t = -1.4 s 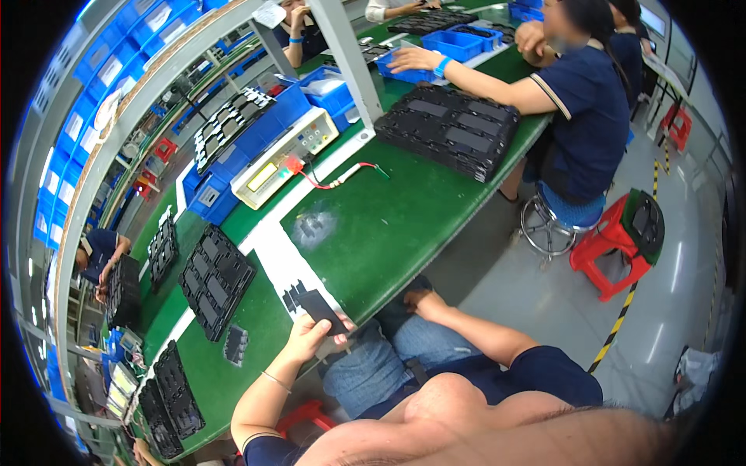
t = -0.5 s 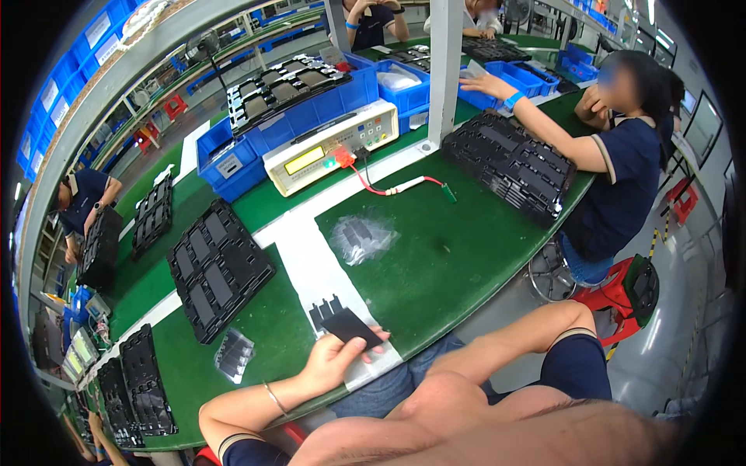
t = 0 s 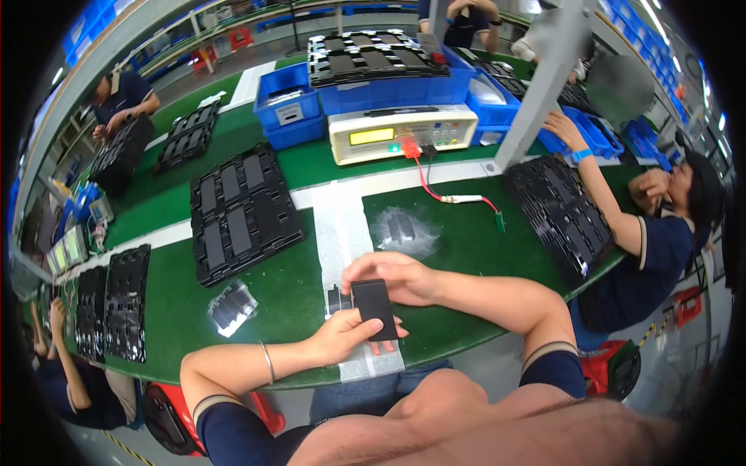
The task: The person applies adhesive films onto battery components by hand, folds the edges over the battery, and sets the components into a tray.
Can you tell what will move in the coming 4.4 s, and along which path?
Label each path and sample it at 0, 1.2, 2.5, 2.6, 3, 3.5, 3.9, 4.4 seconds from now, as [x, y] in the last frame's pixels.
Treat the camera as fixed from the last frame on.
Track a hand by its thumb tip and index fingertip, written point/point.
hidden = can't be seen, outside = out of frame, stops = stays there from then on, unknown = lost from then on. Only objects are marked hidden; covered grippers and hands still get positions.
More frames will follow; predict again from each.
black rectangular battery: [374, 310] [379, 317] [369, 332] [371, 333] [376, 332] [371, 301] stops
left hand: [380, 321]/[397, 322] [382, 331]/[400, 332] [369, 339]/[378, 342] [371, 341]/[378, 344] [375, 341]/[383, 343] [377, 313]/[394, 317] [377, 307]/[394, 311] unknown
right hand: [379, 275]/[348, 282] [391, 285]/[360, 288] [352, 309]/[359, 305] [355, 310]/[365, 306] [363, 309]/[374, 307] [375, 292]/[364, 255] [375, 288]/[360, 251] [378, 293]/[363, 257]

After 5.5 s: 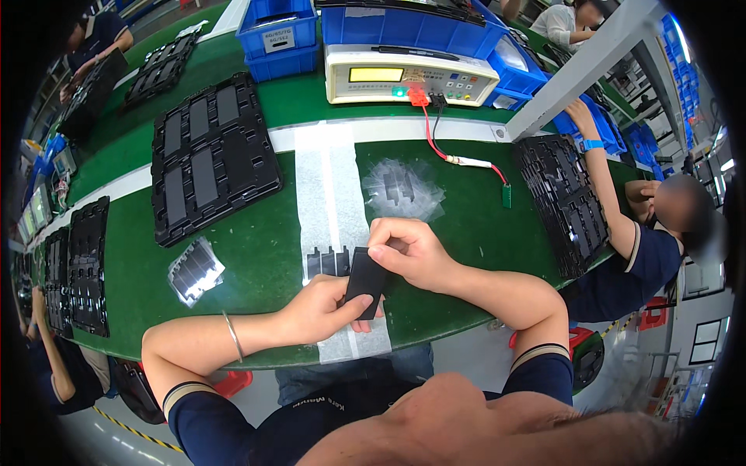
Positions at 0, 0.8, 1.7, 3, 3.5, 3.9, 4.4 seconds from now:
black rectangular battery: [366, 282] [355, 302] [398, 269] [382, 273] [379, 269] [373, 265] [371, 268]
clear sheet of black adhesive films: [329, 263] [329, 263] [329, 276] [327, 279] [325, 276] [318, 274] [318, 273]
left hand: [370, 300]/[376, 305] [365, 311]/[380, 305] [313, 332]/[326, 291] [304, 321]/[324, 291] [306, 319]/[325, 291] [299, 314]/[317, 287] [297, 313]/[315, 286]
right hand: [369, 252]/[376, 260] [387, 320]/[353, 302] [416, 284]/[397, 261] [403, 286]/[387, 267] [398, 290]/[382, 271] [393, 289]/[381, 269] [393, 288]/[381, 264]

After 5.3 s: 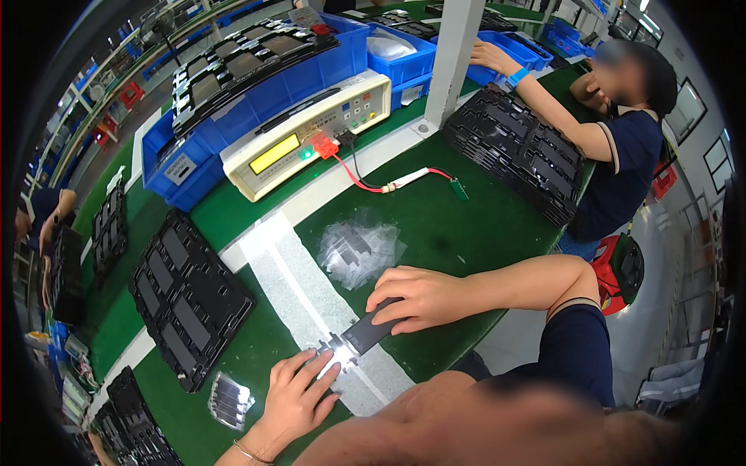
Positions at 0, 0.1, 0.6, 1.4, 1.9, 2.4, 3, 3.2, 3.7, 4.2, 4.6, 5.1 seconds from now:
black rectangular battery: [373, 326] [374, 326] [383, 328] [390, 329] [388, 334] [385, 332] [385, 333] [386, 333] [389, 333] [385, 330] [373, 326] [330, 292]
clear sheet of black adhesive films: [331, 353] [333, 355] [332, 360] [333, 360] [336, 358] [335, 358] [334, 358] [334, 358] [335, 359] [334, 356] [323, 354] [278, 281]
left hand: [332, 395]/[336, 367] [333, 397]/[336, 369] [338, 403]/[342, 374] [338, 407]/[341, 378] [344, 411]/[347, 375] [344, 411]/[347, 375] unknown
right hand: [398, 330]/[380, 324] [400, 331]/[382, 324] [408, 331]/[382, 330] stops

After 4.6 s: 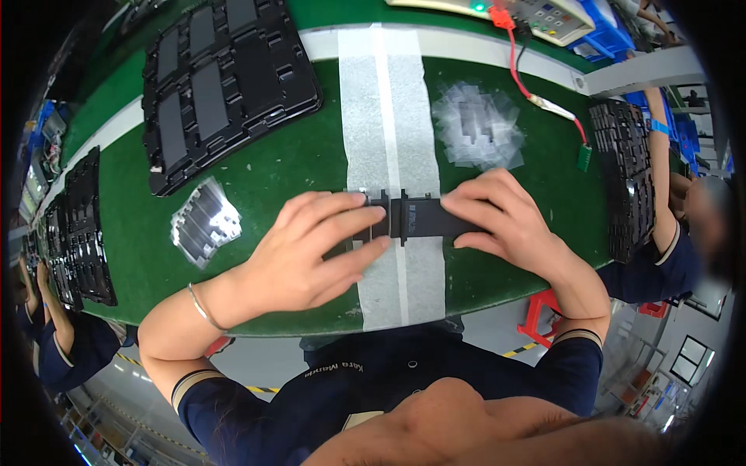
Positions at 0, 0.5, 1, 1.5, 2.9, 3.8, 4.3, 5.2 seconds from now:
black rectangular battery: [443, 217] [442, 151] [412, 179] [418, 195] [432, 191] [419, 200] [411, 196] [414, 185]
clear sheet of black adhesive films: [380, 217] [403, 94] [410, 103] [456, 93] [381, 147] stops
left hand: [353, 271]/[377, 243] [387, 175]/[385, 124] [406, 163]/[418, 144] [412, 185]/[423, 169] [418, 179]/[415, 170] [407, 187]/[417, 150] [400, 189]/[403, 178] [415, 193]/[425, 164]
right hand: [464, 242]/[450, 202] [443, 178]/[439, 162] [421, 175]/[427, 151] [478, 124]/[476, 141] [434, 195]/[449, 193] [433, 194]/[445, 188] [444, 184]/[452, 176] [408, 247]/[448, 177]

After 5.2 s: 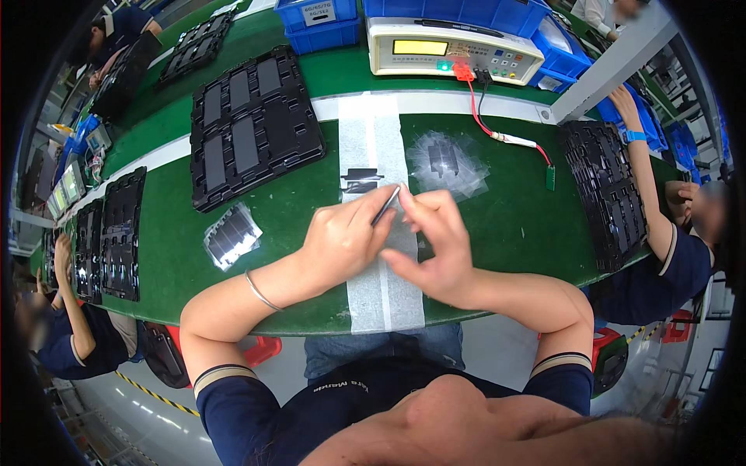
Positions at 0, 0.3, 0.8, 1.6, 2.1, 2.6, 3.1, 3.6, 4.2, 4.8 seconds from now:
black rectangular battery: [386, 206] [383, 214] [396, 218] [389, 225] [384, 217] [386, 219] [387, 225] [394, 221] [389, 216] [389, 170]
left hand: [389, 213]/[392, 189] [388, 216]/[394, 209] [399, 227]/[409, 233] [397, 222]/[406, 233] [389, 213]/[397, 227] [390, 215]/[392, 227] [396, 224]/[394, 238] [397, 223]/[401, 230] [393, 218]/[406, 220] [377, 186]/[383, 181]
right hand: [384, 255]/[402, 191] [406, 218]/[406, 184] [418, 200]/[424, 202] [408, 205]/[406, 185] [421, 189]/[402, 175] [423, 169]/[409, 188] [405, 194]/[409, 199] [417, 178]/[406, 192] [417, 174]/[405, 186] [431, 156]/[428, 160]

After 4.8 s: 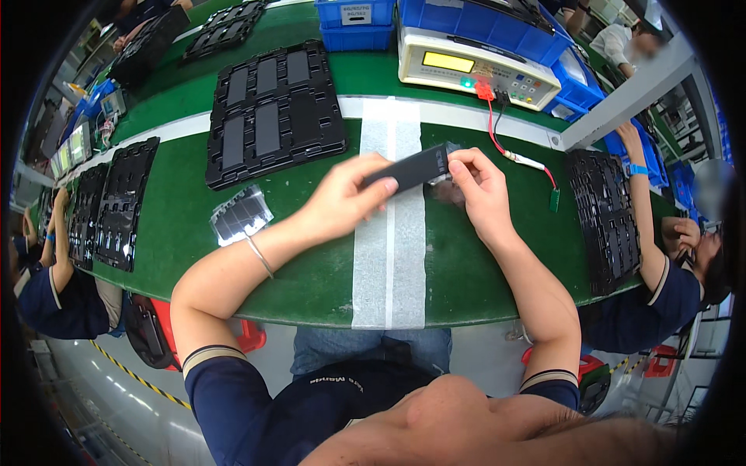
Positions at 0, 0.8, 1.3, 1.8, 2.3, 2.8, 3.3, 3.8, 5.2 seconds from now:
black rectangular battery: [408, 171] [298, 116] [316, 125] [309, 114] stops
clear sheet of black adhesive films: [379, 179] [379, 179] [358, 210] [355, 254] [343, 298] [391, 245] [399, 215] [395, 208] [405, 214]
left hand: [394, 186]/[399, 182] [311, 128]/[298, 110] [324, 141]/[319, 123] [397, 225]/[408, 229] [392, 206]/[405, 215] [391, 209]/[404, 215] [388, 207]/[395, 203] [389, 203]/[393, 199] [400, 210]/[404, 199]
right hand: [447, 165]/[443, 168] [417, 204]/[413, 198] [374, 297]/[352, 257] [372, 330]/[340, 289] [369, 335]/[339, 313] [394, 265]/[385, 259] [409, 218]/[396, 219] [417, 205]/[415, 205] [454, 162]/[459, 160]

